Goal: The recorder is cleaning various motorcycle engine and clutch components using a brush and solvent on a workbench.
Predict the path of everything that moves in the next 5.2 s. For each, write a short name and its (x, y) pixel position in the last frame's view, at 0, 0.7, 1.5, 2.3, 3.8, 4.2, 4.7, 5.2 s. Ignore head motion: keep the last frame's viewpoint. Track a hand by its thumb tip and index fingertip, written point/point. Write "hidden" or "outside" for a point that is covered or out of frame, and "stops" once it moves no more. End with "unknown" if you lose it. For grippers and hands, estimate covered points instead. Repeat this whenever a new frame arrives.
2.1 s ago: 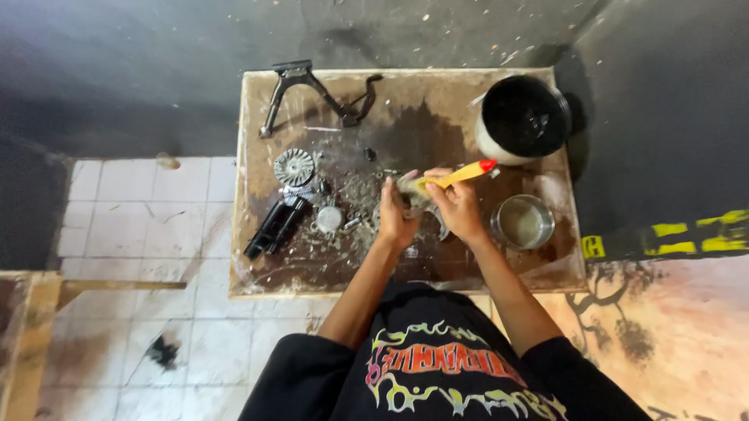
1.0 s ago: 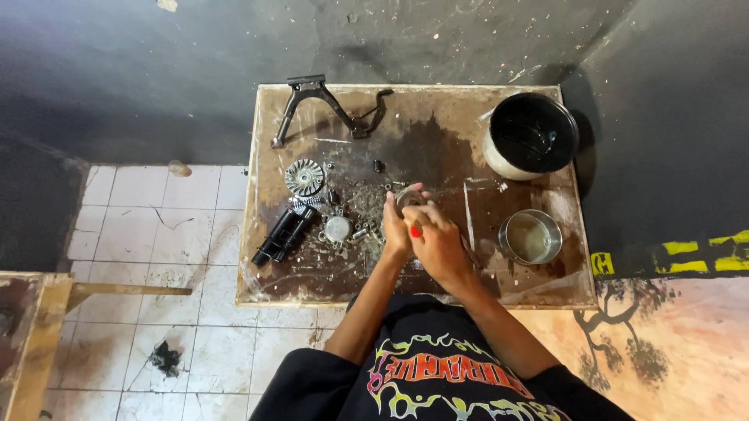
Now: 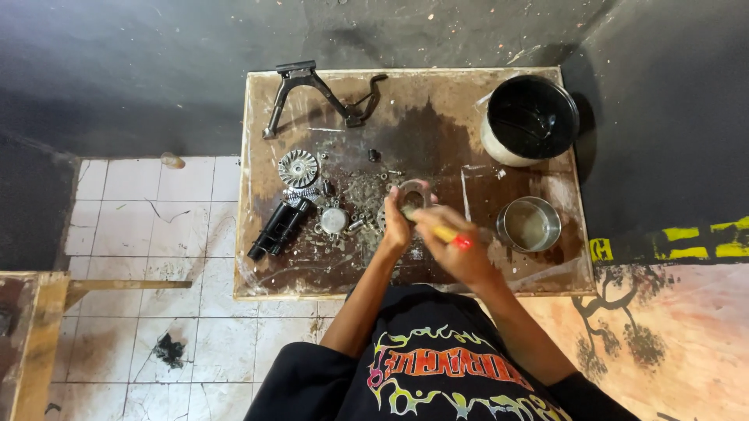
yellow paintbrush with red tip: (441, 232) (428, 243) (487, 193) (427, 220) (468, 206) (452, 208) (442, 215) (457, 216)
left hand: (388, 186)/(426, 191) (393, 182)/(417, 174) (409, 181)/(427, 192) (393, 183)/(420, 171) (379, 181)/(411, 188) (393, 183)/(428, 182) (395, 189)/(428, 198) (389, 194)/(420, 186)
right hand: (425, 221)/(423, 207) (413, 231)/(414, 217) (462, 186)/(463, 175) (406, 217)/(405, 207) (450, 201)/(450, 186) (433, 205)/(433, 195) (425, 209)/(425, 198) (433, 208)/(433, 197)

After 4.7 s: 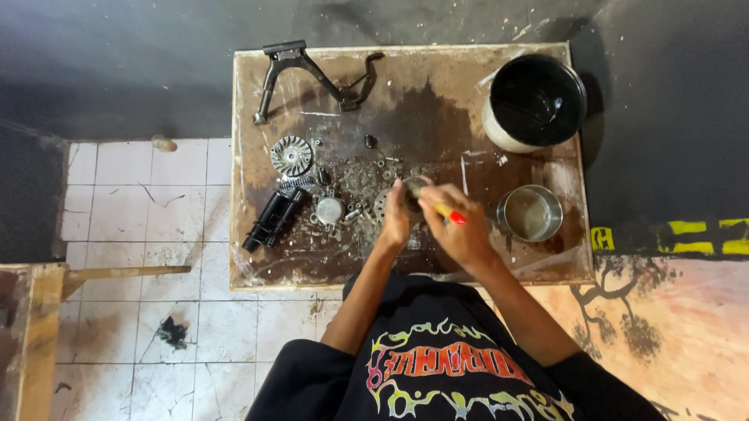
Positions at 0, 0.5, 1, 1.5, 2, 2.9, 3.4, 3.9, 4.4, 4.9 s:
yellow paintbrush with red tip: (441, 208) (458, 210) (443, 220) (418, 230) (421, 232) (456, 185) (464, 214) (474, 214) (433, 218) (425, 225)
left hand: (393, 179)/(428, 188) (387, 185)/(419, 176) (390, 181)/(428, 177) (397, 180)/(433, 178) (401, 177)/(435, 168) (407, 181)/(436, 181) (396, 186)/(412, 176) (402, 182)/(434, 185) (395, 180)/(435, 172) (394, 183)/(426, 185)
right hand: (424, 202)/(425, 189) (433, 200)/(432, 189) (421, 213)/(420, 200) (411, 220)/(410, 207) (410, 215)/(409, 203) (432, 188)/(428, 180) (446, 207)/(446, 194) (448, 211)/(446, 200) (415, 215)/(416, 205) (405, 225)/(403, 214)

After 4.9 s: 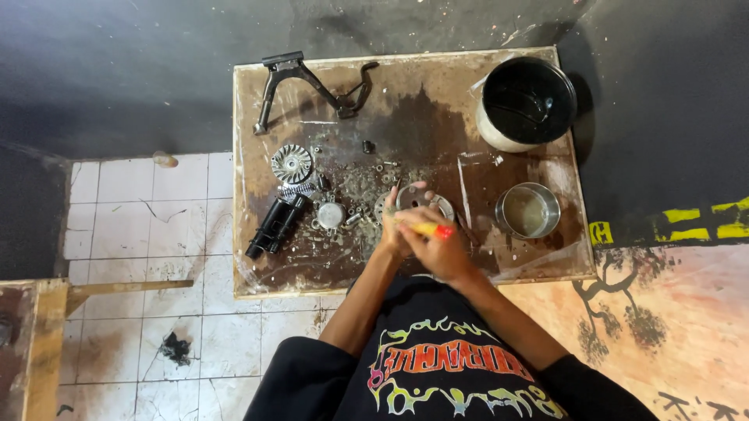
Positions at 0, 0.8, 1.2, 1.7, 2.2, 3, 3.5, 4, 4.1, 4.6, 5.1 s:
yellow paintbrush with red tip: (421, 226) (433, 227) (474, 187) (485, 178) (474, 183) (461, 207) (467, 188) (451, 179) (442, 192) (442, 196) (544, 209)
round metal clutch housing: (415, 203) (418, 201) (420, 205) (422, 211) (418, 215) (403, 217) (410, 217) (400, 212) (394, 209) (392, 211) (399, 198)
left hand: (391, 187)/(422, 187) (390, 183)/(438, 177) (390, 182)/(433, 178) (387, 186)/(435, 189) (387, 188)/(434, 199) (396, 198)/(417, 207) (392, 191)/(425, 191) (381, 195)/(410, 190) (375, 194)/(405, 197) (370, 193)/(401, 198) (392, 185)/(405, 169)
right hand: (402, 226)/(400, 215) (423, 204)/(421, 196) (445, 181)/(441, 173) (445, 180)/(440, 173) (436, 191)/(436, 182) (411, 231)/(412, 219) (434, 204)/(433, 198) (422, 194)/(419, 189) (412, 213)/(411, 209) (423, 213)/(421, 209) (535, 218)/(543, 220)

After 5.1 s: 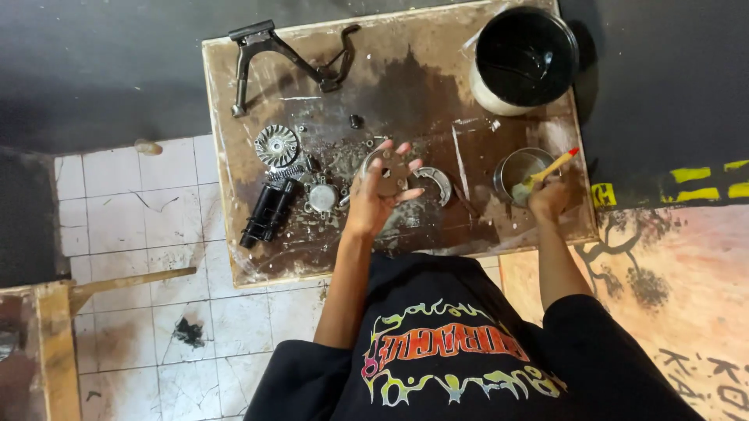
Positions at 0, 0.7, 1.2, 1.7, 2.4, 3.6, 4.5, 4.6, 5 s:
round metal clutch housing: (385, 173) (406, 190) (412, 194) (411, 201) (419, 206) (416, 203) (427, 198) (425, 198) (418, 195)
small brown piece of sandpaper: (466, 207) (467, 195) (409, 144) (396, 156) (437, 119) (431, 151) (457, 161) (461, 161) (442, 175)
left hand: (375, 159)/(390, 139) (411, 182)/(410, 173) (420, 185)/(419, 179) (402, 185)/(416, 185) (401, 188)/(416, 189) (412, 191)/(412, 176) (421, 191)/(432, 180) (418, 190)/(428, 176) (415, 188)/(419, 172)
right hand: (538, 175)/(546, 176) (463, 203)/(471, 200) (428, 187)/(425, 163) (423, 195)/(419, 170) (457, 163)/(457, 141) (454, 183)/(450, 175) (445, 179)/(434, 186) (462, 170)/(446, 179) (444, 189)/(444, 186)

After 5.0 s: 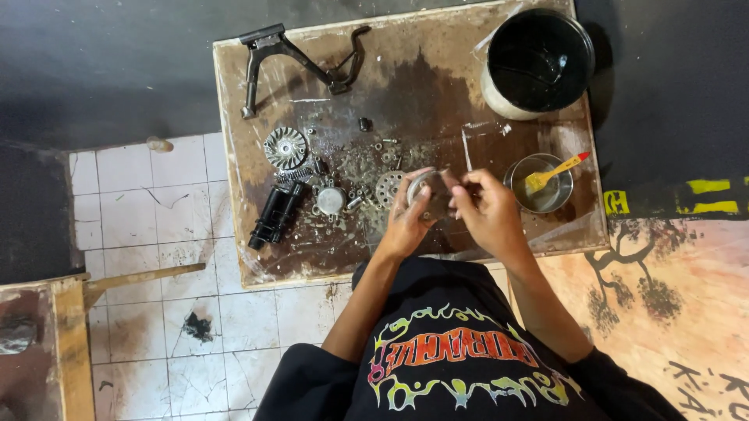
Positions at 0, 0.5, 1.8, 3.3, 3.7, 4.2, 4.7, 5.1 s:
round metal clutch housing: (429, 195) (433, 203) (432, 209) (461, 214) (469, 210) (486, 206) (481, 213) (484, 213)
small brown piece of sandpaper: (451, 181) (437, 188) (439, 178) (500, 173) (485, 192) (493, 187) stops
left hand: (426, 189)/(431, 173) (416, 190)/(444, 178) (415, 185)/(442, 195) (464, 194)/(478, 188) (442, 194)/(474, 186) (472, 182)/(498, 180) (463, 193)/(492, 199) (464, 190)/(497, 209)
right hand: (455, 191)/(456, 188) (439, 193)/(445, 188) (440, 187)/(445, 190) (504, 181)/(504, 182) (492, 203)/(494, 186) (497, 195)/(499, 196) (497, 191)/(494, 183) (495, 195)/(496, 191)

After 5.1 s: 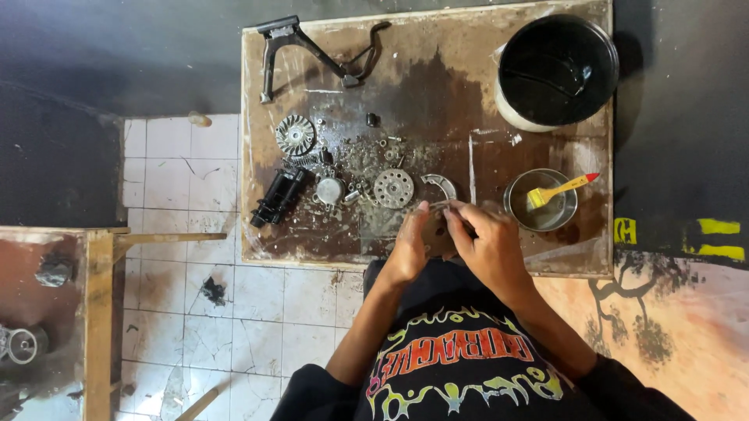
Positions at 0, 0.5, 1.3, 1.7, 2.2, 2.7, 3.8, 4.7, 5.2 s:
round metal clutch housing: (440, 228) (442, 228) (435, 232) (433, 221) (425, 218) (421, 218) (420, 213) (412, 207) (414, 210)
small brown piece of sandpaper: (447, 206) (454, 207) (490, 183) (436, 203) (427, 202) (424, 201) (423, 200) (503, 179) (509, 185)
left hand: (422, 203)/(454, 226) (424, 202)/(453, 220) (413, 197)/(465, 216) (413, 202)/(446, 200) (401, 217)/(436, 194) (401, 213)/(433, 194) (394, 192)/(440, 190) (388, 184)/(421, 170) (389, 183)/(424, 176)
right hand: (449, 213)/(452, 209) (450, 211)/(453, 207) (493, 183)/(496, 197) (431, 214)/(438, 214) (426, 212)/(434, 218) (421, 211)/(430, 215) (421, 206)/(425, 203) (501, 188)/(496, 190) (508, 196)/(500, 194)

